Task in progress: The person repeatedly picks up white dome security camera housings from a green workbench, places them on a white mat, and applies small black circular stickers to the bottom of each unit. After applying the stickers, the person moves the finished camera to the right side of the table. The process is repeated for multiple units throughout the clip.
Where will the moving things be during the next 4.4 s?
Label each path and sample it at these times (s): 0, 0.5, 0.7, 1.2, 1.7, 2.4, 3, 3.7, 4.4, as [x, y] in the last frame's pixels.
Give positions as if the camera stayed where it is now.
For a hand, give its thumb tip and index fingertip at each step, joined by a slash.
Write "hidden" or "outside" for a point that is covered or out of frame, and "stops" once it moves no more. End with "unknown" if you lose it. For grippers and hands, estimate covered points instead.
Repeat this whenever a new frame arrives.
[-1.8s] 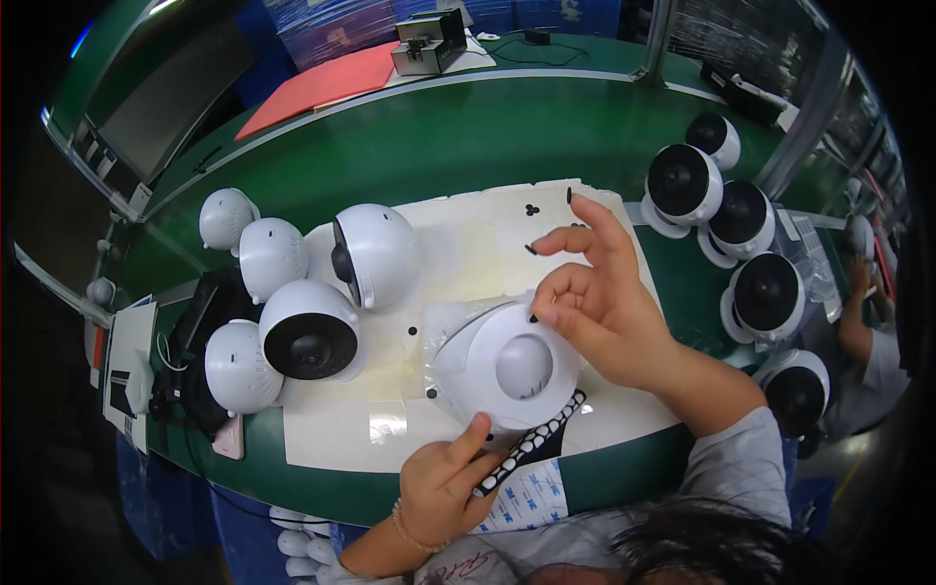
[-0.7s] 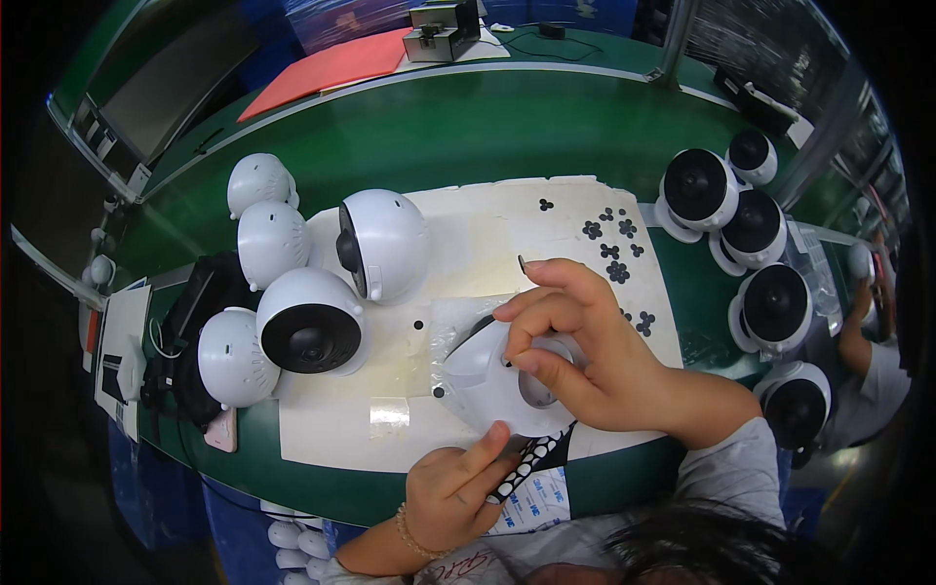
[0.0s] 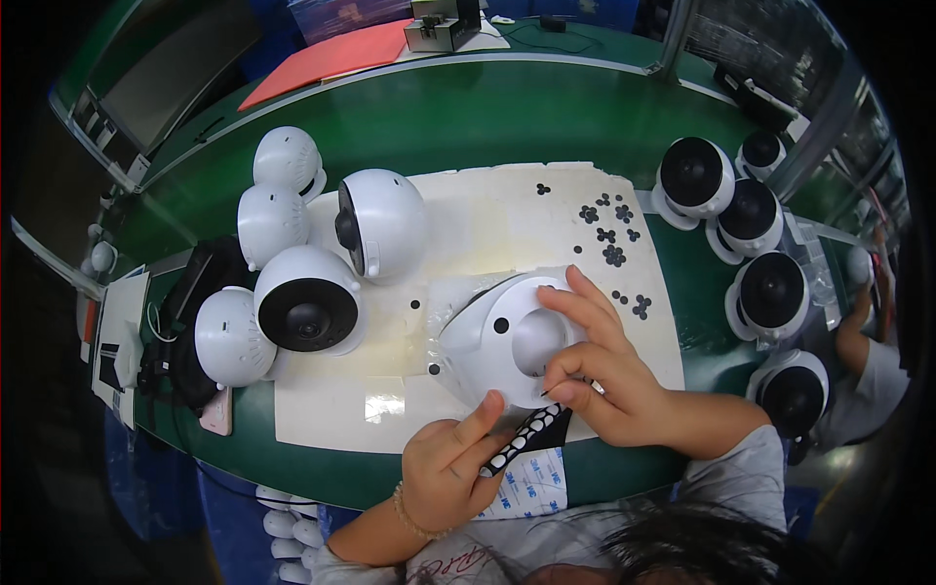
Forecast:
white dome camera: [505, 339] [505, 338] [510, 337] [515, 339] [524, 338] [554, 172] [631, 120] stops
white dome camera: [287, 161] [287, 161] [287, 161] [287, 161] [287, 161] [287, 161] [432, 110] [516, 352] [505, 350]
black dot sticker sheet: [526, 436] [523, 437] [530, 431] [527, 427] [527, 426] [533, 427] [535, 425] [537, 432] [491, 457]
right hand: [554, 393]/[554, 389] [552, 413]/[546, 390] [563, 416]/[555, 379] [579, 386]/[584, 377] [579, 371]/[579, 358] [591, 189]/[581, 186] [444, 187]/[448, 160] [578, 313]/[570, 289] [540, 461]/[526, 455]

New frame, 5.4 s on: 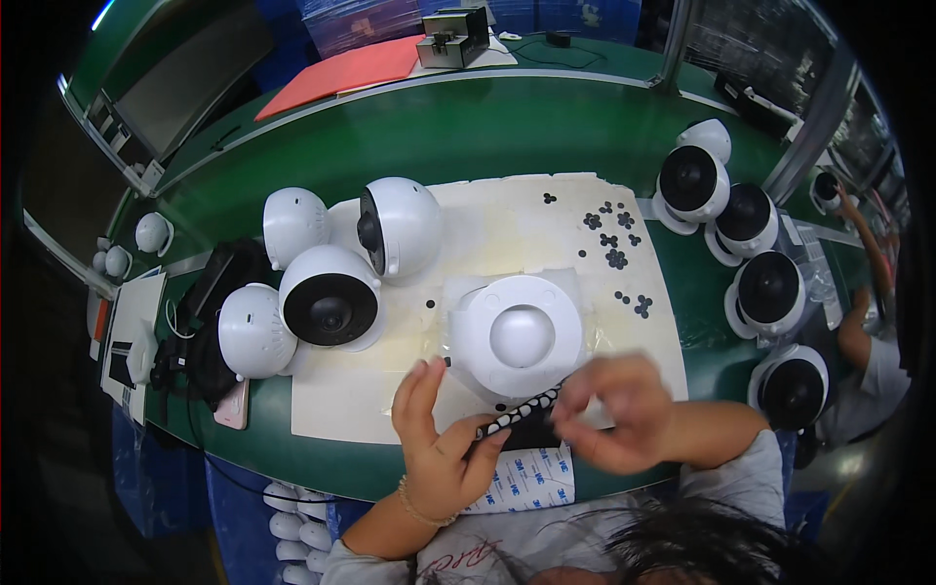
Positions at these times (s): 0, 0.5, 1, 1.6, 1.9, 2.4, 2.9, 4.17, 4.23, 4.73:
black dot sticker sheet: [524, 417] [549, 419] [546, 419] [546, 414] [542, 421] [542, 421] [538, 415] stops
left hand: [499, 431]/[489, 415] [500, 446]/[501, 435] [499, 448]/[496, 435] [502, 439]/[497, 428] [506, 437]/[501, 429] [506, 438]/[500, 428] [508, 422]/[502, 415] [511, 418]/[497, 408] stops
right hand: [567, 425]/[578, 401] [592, 315]/[599, 244] [588, 332]/[587, 301] [576, 319]/[570, 255] [545, 328]/[534, 261] [543, 333]/[534, 274] [558, 383]/[554, 371] [549, 377]/[547, 372] stops

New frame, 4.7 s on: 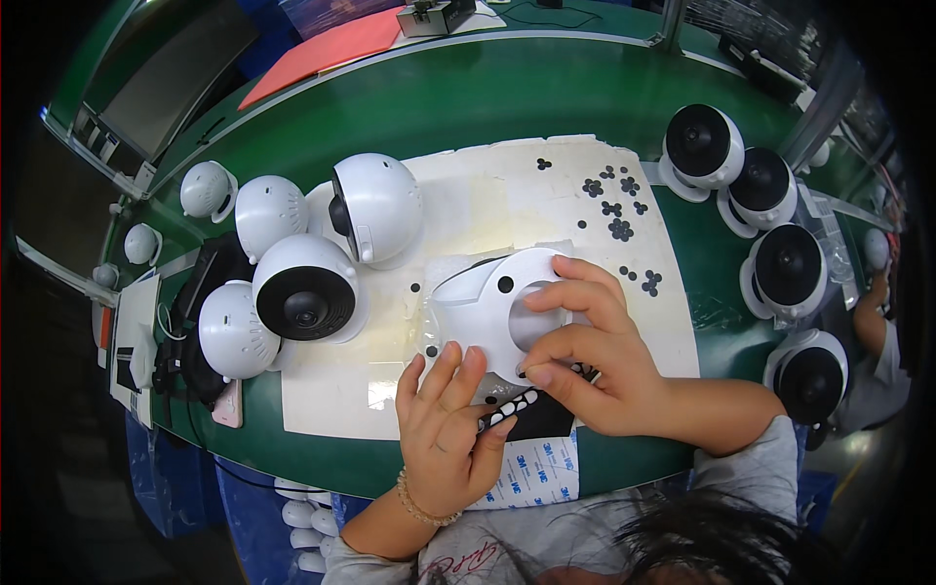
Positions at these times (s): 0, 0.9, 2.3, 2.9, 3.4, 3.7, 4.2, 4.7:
white dome camera: [500, 312] [506, 319] [521, 314] [519, 319] [562, 68] [659, 86] stops
white dome camera: [206, 190] [206, 190] [206, 190] [206, 190] [206, 190] [206, 190] [301, 104] [505, 310]
black dot sticker sheet: [526, 409] [530, 405] [538, 402] [541, 402] [546, 440] [514, 449] [478, 434] [498, 429]
left hand: [507, 415]/[487, 409] [503, 413]/[486, 406] [505, 417]/[481, 405] [507, 417]/[484, 408] [509, 478]/[509, 451] [466, 490]/[497, 447] [453, 472]/[461, 430] [463, 457]/[459, 434]
right hand: [540, 375]/[539, 368] [545, 415]/[549, 357] [581, 362]/[584, 346] [566, 350]/[548, 310] [575, 136]/[564, 119] [462, 160]/[455, 160] [378, 156]/[374, 130] [582, 235]/[575, 237]

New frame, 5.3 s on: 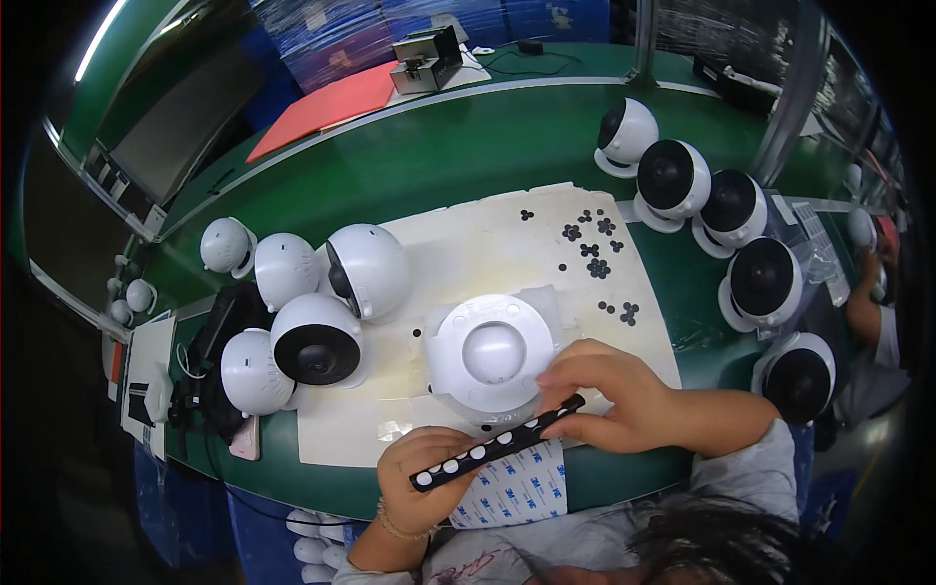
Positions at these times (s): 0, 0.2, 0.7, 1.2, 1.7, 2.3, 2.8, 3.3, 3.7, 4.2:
black dot sticker sheet: [496, 445] [496, 445] [488, 441] [487, 438] [484, 439] [492, 439] [516, 440] [512, 444] stops
left hand: [480, 458]/[469, 447] [478, 458]/[468, 449] [460, 455]/[442, 450] [456, 448]/[446, 447] [463, 450]/[447, 449] [474, 449]/[458, 441] [488, 458]/[483, 443] [489, 461]/[489, 442] stops
right hand: [554, 441]/[532, 387] [551, 436]/[530, 392] [565, 435]/[565, 417] [576, 405]/[557, 399] [552, 429]/[552, 417] [544, 438]/[541, 440] [550, 327]/[541, 239] [544, 328]/[522, 260] [502, 344]/[464, 270] [530, 387]/[518, 369]

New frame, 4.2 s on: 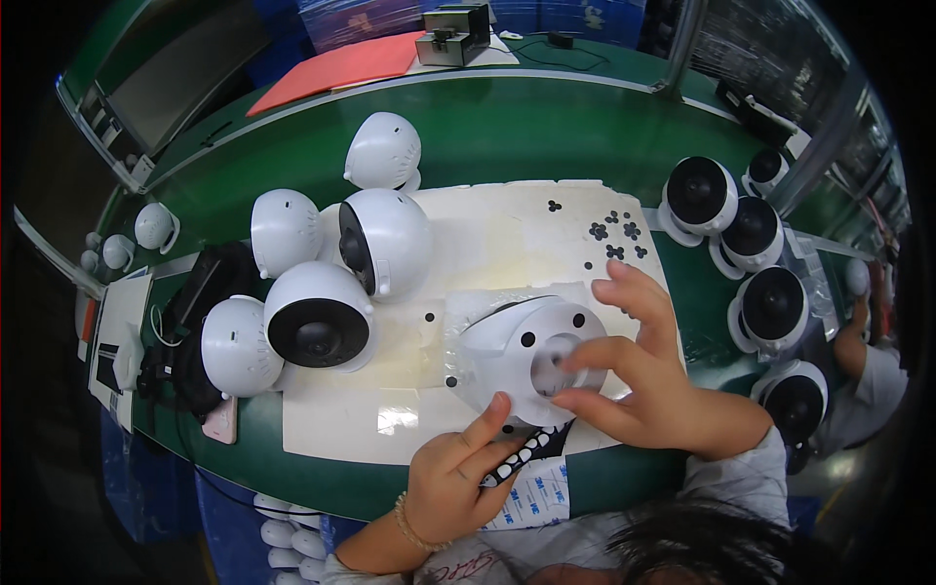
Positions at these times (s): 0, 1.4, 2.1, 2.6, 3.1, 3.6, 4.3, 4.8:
white dome camera: [526, 358] [546, 353] [547, 352] [544, 353] [651, 140] [772, 177] stops
white dome camera: [383, 152] [383, 152] [383, 152] [383, 152] [383, 152] [582, 112] [538, 353] [531, 348]
black dot sticker sheet: [528, 450] [532, 442] [535, 440] [538, 443] [550, 457] [538, 443] [512, 442] [513, 452]
left hand: [505, 464]/[517, 442] [509, 461]/[500, 442] [502, 458]/[498, 438] [504, 468]/[507, 446] [503, 489]/[519, 466] [517, 473]/[524, 433] [484, 463]/[471, 452] [497, 462]/[480, 457]
right hand: [571, 390]/[567, 371] [594, 395]/[593, 386] [601, 364]/[582, 361] [581, 373]/[564, 355] [635, 196]/[632, 187] [553, 172]/[563, 154] [599, 343]/[597, 306] [599, 433]/[596, 413]

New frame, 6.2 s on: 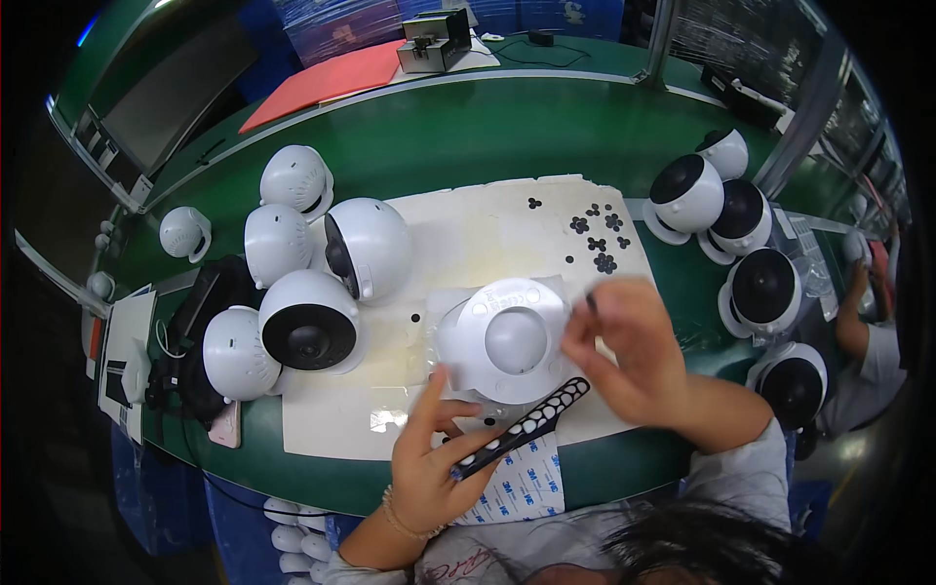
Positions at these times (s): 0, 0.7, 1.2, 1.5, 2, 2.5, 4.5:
white dome camera: [505, 342] [510, 353] [495, 358] [493, 357] [500, 355] [498, 352] [517, 309]
black dot sticker sheet: [524, 429] [520, 440] [517, 443] [515, 446] [515, 441] [512, 443] [524, 442]
left hand: [491, 448]/[495, 425] [491, 459]/[497, 436] [491, 460]/[497, 437] [492, 460]/[501, 437] [492, 456]/[501, 432] [491, 455]/[500, 433] [493, 470]/[498, 446]
right hand: [580, 349]/[580, 307] [564, 320]/[557, 261] [524, 338]/[505, 283] [518, 344]/[500, 292] [547, 379]/[537, 364] [538, 408]/[542, 400] [559, 310]/[548, 288]

